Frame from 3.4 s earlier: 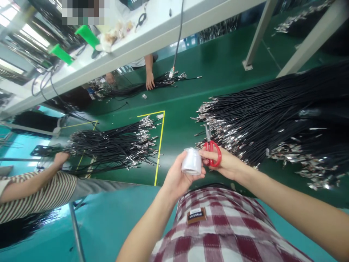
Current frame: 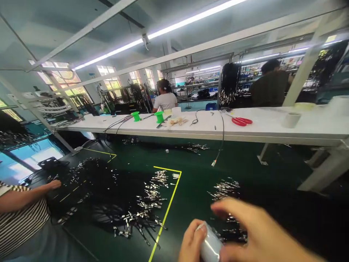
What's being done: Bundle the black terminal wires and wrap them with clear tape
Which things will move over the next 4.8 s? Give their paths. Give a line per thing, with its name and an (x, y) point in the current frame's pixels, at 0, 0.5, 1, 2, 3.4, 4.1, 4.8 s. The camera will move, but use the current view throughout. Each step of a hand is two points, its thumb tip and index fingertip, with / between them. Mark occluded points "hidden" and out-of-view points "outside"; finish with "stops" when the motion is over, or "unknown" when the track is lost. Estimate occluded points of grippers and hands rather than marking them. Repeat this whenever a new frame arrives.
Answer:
roll of clear tape: (210, 244) outside hidden hidden hidden hidden hidden

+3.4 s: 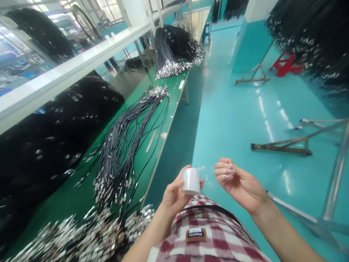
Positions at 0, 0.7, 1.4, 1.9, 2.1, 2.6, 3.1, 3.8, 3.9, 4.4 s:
roll of clear tape: (191, 181) (176, 117) (161, 113) (164, 114) (160, 115) (66, 87) (58, 90) (43, 82) stops
small bunch of black terminal wires: hidden hidden hidden hidden hidden hidden hidden (165, 111) (166, 111) (165, 104)
left hand: (185, 181)/(190, 167) (169, 100)/(178, 104) (156, 97)/(159, 100) (161, 104)/(159, 106) (164, 110)/(159, 108) (80, 64)/(63, 61) (69, 71)/(44, 66) (166, 114)/(166, 114) (164, 114)/(166, 114) unknown
right hand: (225, 161)/(231, 162) (194, 80)/(198, 82) (169, 86)/(172, 92) (166, 91)/(171, 95) (167, 95)/(172, 99) (102, 58)/(100, 63) (104, 56)/(105, 57) (169, 104)/(171, 105) (166, 104)/(168, 104) unknown

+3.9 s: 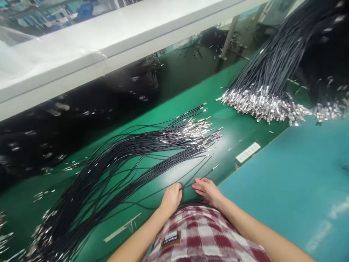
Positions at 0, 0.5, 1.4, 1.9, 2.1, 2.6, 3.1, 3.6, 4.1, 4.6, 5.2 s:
small bunch of black terminal wires: (187, 183) (189, 183) (196, 183) (196, 194) (194, 194) (193, 197) (196, 193) (192, 197) (196, 193) (194, 196) (198, 191)

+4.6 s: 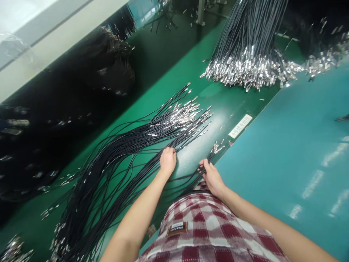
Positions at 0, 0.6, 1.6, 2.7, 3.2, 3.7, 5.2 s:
left hand: (174, 153)/(175, 153) (189, 173)/(190, 176) (191, 163)/(193, 166) (181, 154)/(183, 155) (181, 161)/(182, 162) (170, 145)/(170, 145) (190, 170)/(190, 170)

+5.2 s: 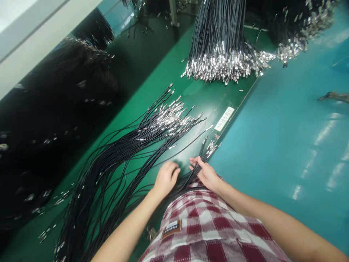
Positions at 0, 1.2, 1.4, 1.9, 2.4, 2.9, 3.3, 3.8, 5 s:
small bunch of black terminal wires: (187, 180) (183, 180) (184, 180) (182, 183) (184, 180) (182, 185) (182, 182) stops
left hand: (180, 170)/(180, 171) (169, 171)/(170, 172) (176, 181)/(178, 183) (164, 149)/(165, 150) (173, 178)/(174, 181) (167, 155)/(167, 154) (166, 156)/(164, 157) (175, 163)/(178, 164) (169, 154)/(170, 154)

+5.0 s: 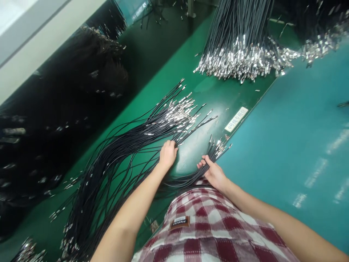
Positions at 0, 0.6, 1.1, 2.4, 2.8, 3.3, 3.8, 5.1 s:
left hand: (177, 150)/(178, 150) (184, 173)/(188, 173) (175, 147)/(177, 148) (175, 150)/(175, 150) (175, 156)/(175, 159) (178, 164)/(179, 166) (179, 160)/(180, 160) (172, 151)/(171, 151)

